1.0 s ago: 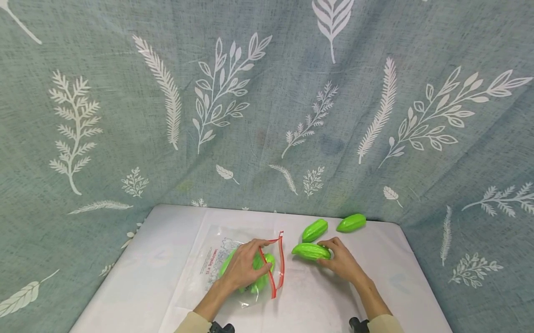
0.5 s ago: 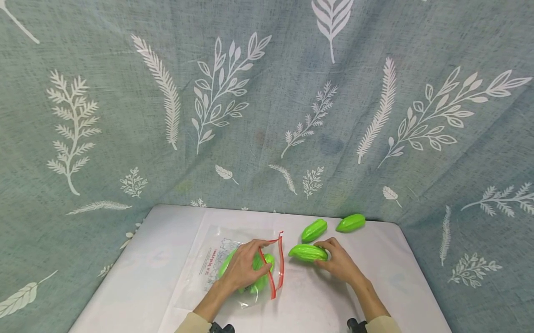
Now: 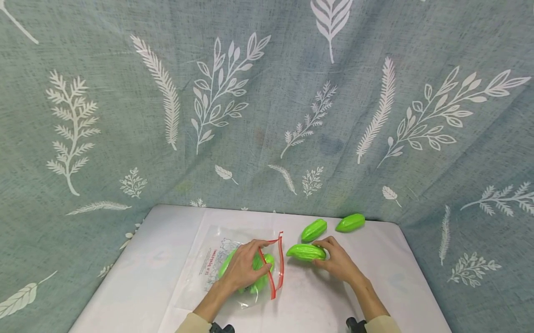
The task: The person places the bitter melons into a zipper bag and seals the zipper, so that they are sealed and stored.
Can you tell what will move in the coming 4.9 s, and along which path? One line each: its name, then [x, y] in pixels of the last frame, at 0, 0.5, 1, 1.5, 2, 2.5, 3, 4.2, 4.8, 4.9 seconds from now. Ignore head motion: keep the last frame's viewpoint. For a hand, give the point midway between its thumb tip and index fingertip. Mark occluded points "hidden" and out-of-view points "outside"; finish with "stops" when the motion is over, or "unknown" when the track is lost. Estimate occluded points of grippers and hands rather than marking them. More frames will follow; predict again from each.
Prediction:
green bitter melon: [306, 253] [305, 253] [302, 255] [299, 257] [296, 260] [292, 262] [290, 264] [286, 264] stops
right hand: [302, 252] [301, 252] [298, 253] [295, 255] [292, 258] [288, 259] [285, 262] [280, 262] stops

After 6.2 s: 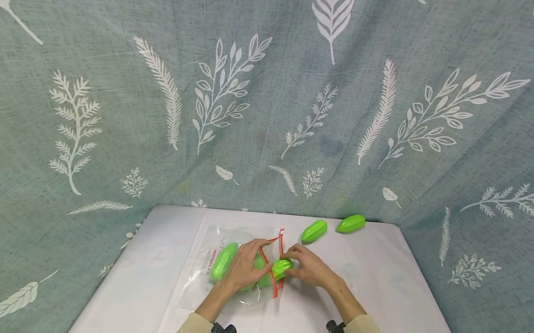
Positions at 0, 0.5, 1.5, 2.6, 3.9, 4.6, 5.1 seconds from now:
green bitter melon: [276, 272] [275, 272] [269, 272] [261, 281] stops
right hand: [272, 265] [272, 263] [271, 259] [267, 268] [275, 261] [294, 245] [302, 232]

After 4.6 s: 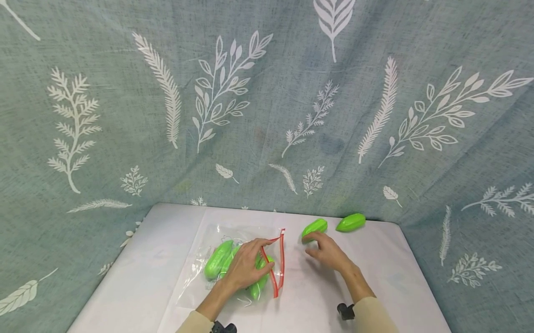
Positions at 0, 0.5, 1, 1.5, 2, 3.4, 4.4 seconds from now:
right hand: [294, 244] [302, 231] [305, 229] [305, 230] [305, 233] stops

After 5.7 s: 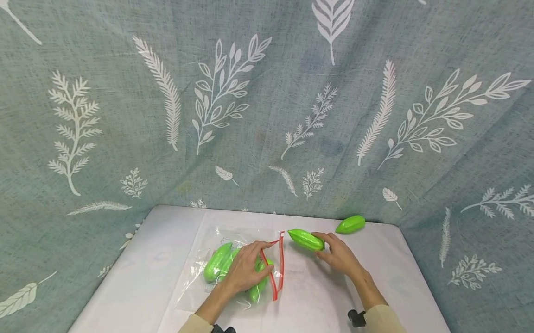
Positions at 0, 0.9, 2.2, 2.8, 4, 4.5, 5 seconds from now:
green bitter melon: [306, 240] [305, 244] [299, 253] [293, 255] [287, 256] stops
right hand: [304, 242] [303, 245] [297, 255] [291, 256] [285, 257] stops

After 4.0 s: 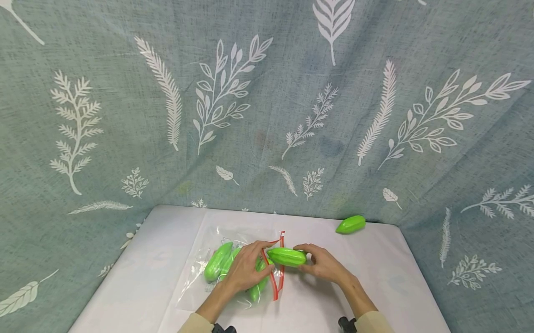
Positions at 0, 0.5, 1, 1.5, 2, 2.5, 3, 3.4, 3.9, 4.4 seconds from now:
green bitter melon: [287, 256] [285, 256] [283, 255] [282, 255] [281, 255] [279, 255] [277, 255] [275, 254] stops

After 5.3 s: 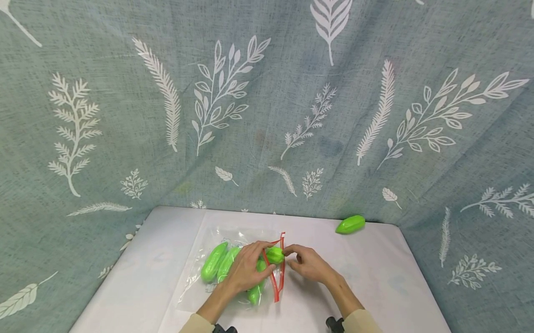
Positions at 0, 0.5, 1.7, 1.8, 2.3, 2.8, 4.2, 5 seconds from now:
right hand: [275, 257] [274, 256] [272, 258] [272, 258] [271, 257] [273, 257] [320, 235] [328, 232]

